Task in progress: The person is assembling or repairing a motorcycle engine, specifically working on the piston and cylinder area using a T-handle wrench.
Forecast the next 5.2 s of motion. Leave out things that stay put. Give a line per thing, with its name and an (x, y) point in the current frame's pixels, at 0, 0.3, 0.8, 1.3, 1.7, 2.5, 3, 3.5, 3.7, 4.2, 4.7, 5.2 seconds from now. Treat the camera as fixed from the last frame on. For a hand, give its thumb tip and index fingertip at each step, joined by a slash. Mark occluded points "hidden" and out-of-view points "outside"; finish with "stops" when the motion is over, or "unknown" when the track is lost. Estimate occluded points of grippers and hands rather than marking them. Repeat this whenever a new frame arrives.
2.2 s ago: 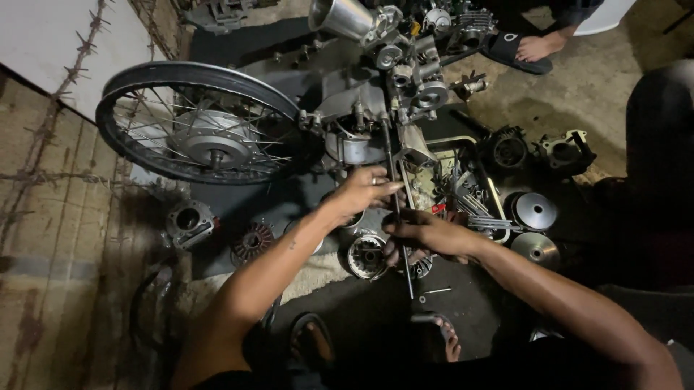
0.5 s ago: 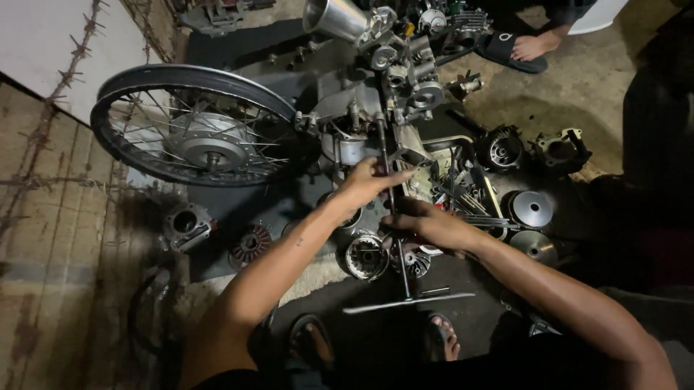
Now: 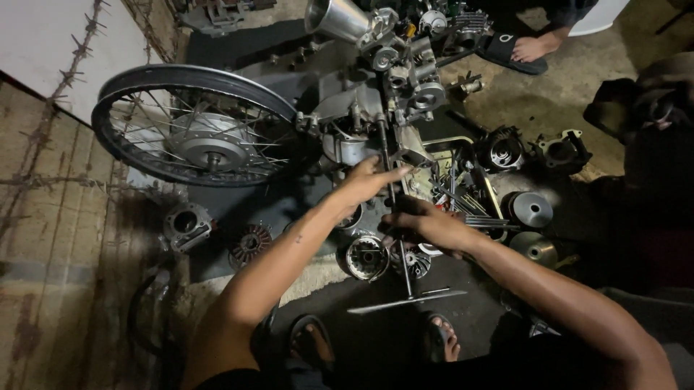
metal T-handle wrench: (395, 212) (395, 213) (396, 212) (393, 212) (395, 225) (408, 220) (409, 218) (410, 219) (410, 219) (406, 218) (401, 223) (401, 223)
left hand: (405, 169)/(375, 162) (401, 172)/(380, 160) (403, 171)/(378, 161) (391, 165)/(377, 161) (396, 181)/(389, 177) (414, 188)/(400, 174) (408, 189)/(396, 175) (405, 188)/(394, 173) (406, 188)/(394, 174) (411, 198)/(394, 184) (417, 195)/(403, 194) (421, 199)/(390, 183)
right hand: (390, 220)/(389, 210) (389, 220)/(389, 206) (391, 221)/(390, 204) (381, 220)/(378, 206) (379, 244)/(385, 212) (404, 234)/(402, 216) (407, 230)/(407, 220) (405, 232)/(404, 220) (408, 233)/(406, 220) (405, 225)/(401, 223) (394, 235)/(394, 233) (393, 234)/(392, 233)

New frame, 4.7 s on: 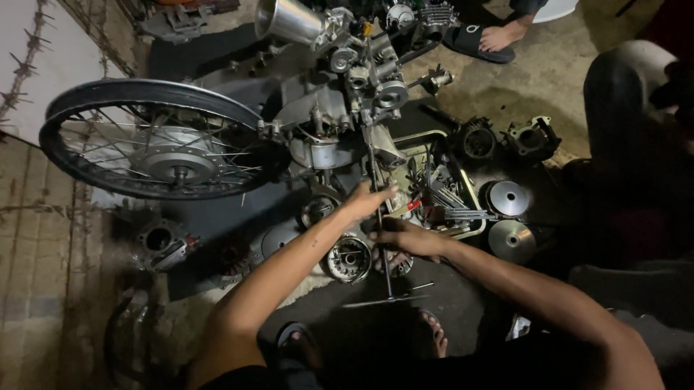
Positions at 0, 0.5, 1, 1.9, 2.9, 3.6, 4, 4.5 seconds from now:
metal T-handle wrench: (380, 221) (380, 221) (384, 218) (382, 219) (384, 217) (389, 217) (389, 218) (382, 253)
left hand: (394, 191)/(382, 191) (398, 195)/(368, 181) (394, 198)/(374, 187) (396, 190)/(370, 183) (398, 187)/(369, 178) (387, 184)/(372, 175) (386, 180)/(371, 176) (377, 218)/(370, 220)
right hand: (372, 234)/(373, 232) (370, 234)/(371, 232) (375, 233)/(375, 227) (381, 228)/(381, 217) (375, 219)/(375, 211) (381, 215)/(381, 205) (385, 216)/(384, 205) (370, 272)/(373, 256)

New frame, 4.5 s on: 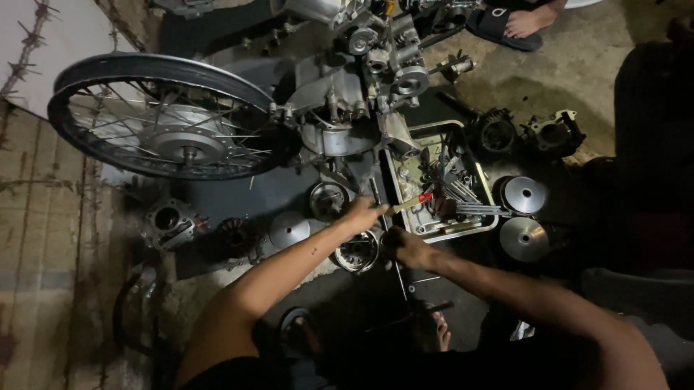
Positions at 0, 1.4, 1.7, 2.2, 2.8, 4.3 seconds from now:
metal T-handle wrench: (389, 241) (347, 226) stops
left hand: (386, 205)/(378, 206) (351, 200)/(342, 190) (355, 194)/(347, 185) (352, 191)/(343, 182) (352, 195)/(346, 186) (353, 198)/(345, 191)
right hand: (376, 259)/(380, 243) (351, 236)/(349, 218) (351, 234)/(348, 217) (340, 225)/(342, 218) (340, 215)/(347, 214) (340, 248)/(340, 229)

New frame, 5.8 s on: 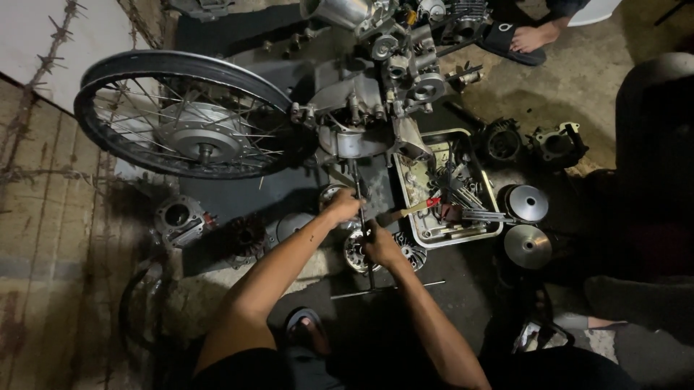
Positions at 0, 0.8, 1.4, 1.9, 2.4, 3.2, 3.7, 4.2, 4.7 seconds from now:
right hand: (361, 243)/(364, 230) (350, 237)/(359, 230) (356, 229)/(358, 220) (357, 238)/(360, 225) (353, 239)/(357, 237) (356, 246)/(361, 236) (349, 240)/(360, 233) (358, 232)/(365, 228) (361, 235)/(365, 224)

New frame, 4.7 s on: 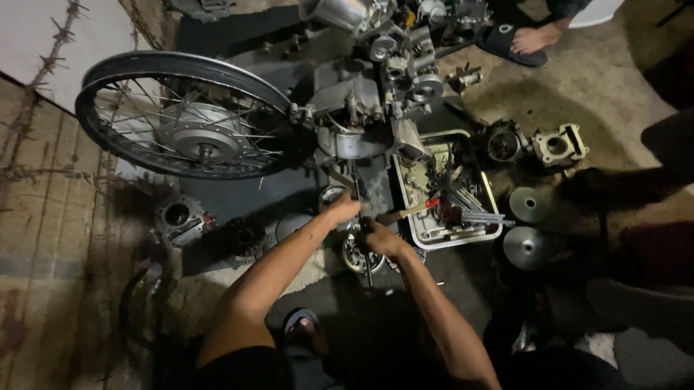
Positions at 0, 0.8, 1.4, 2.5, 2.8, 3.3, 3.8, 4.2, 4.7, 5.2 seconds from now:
left hand: (364, 205)/(349, 193) (370, 206)/(360, 195) (367, 200)/(359, 192) (366, 197)/(358, 190) (366, 193)/(353, 191) (372, 197)/(361, 188) (374, 190)/(358, 183) (367, 195)/(353, 187) (367, 197)/(356, 188) (364, 203)/(356, 199)

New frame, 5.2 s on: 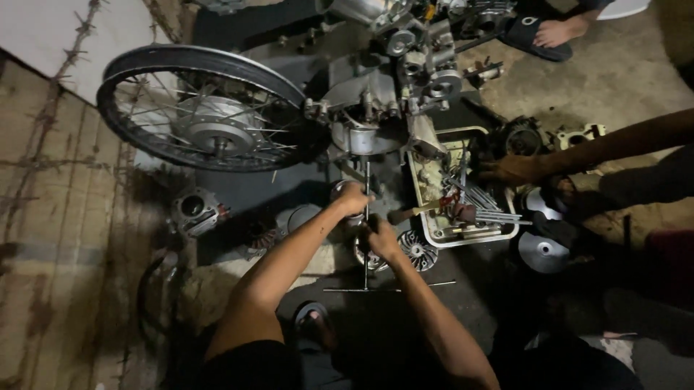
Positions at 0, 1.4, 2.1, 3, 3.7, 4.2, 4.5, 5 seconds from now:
metal T-handle wrench: (367, 222) (344, 232) (358, 232) (360, 213) (365, 207) (406, 206) (412, 195) (412, 185)
left hand: (374, 199)/(366, 195) (192, 236)/(180, 244) (349, 196)/(339, 192) (362, 175)/(352, 170) (369, 167)/(361, 166) (402, 164)/(388, 158) (412, 160)/(399, 155) (412, 152)/(401, 147)
right hand: (363, 223)/(366, 220) (343, 251)/(345, 246) (356, 225)/(354, 226) (360, 252)/(366, 235) (390, 312)/(378, 252) (410, 289)/(414, 238) (420, 281)/(423, 229) (420, 267)/(420, 224)

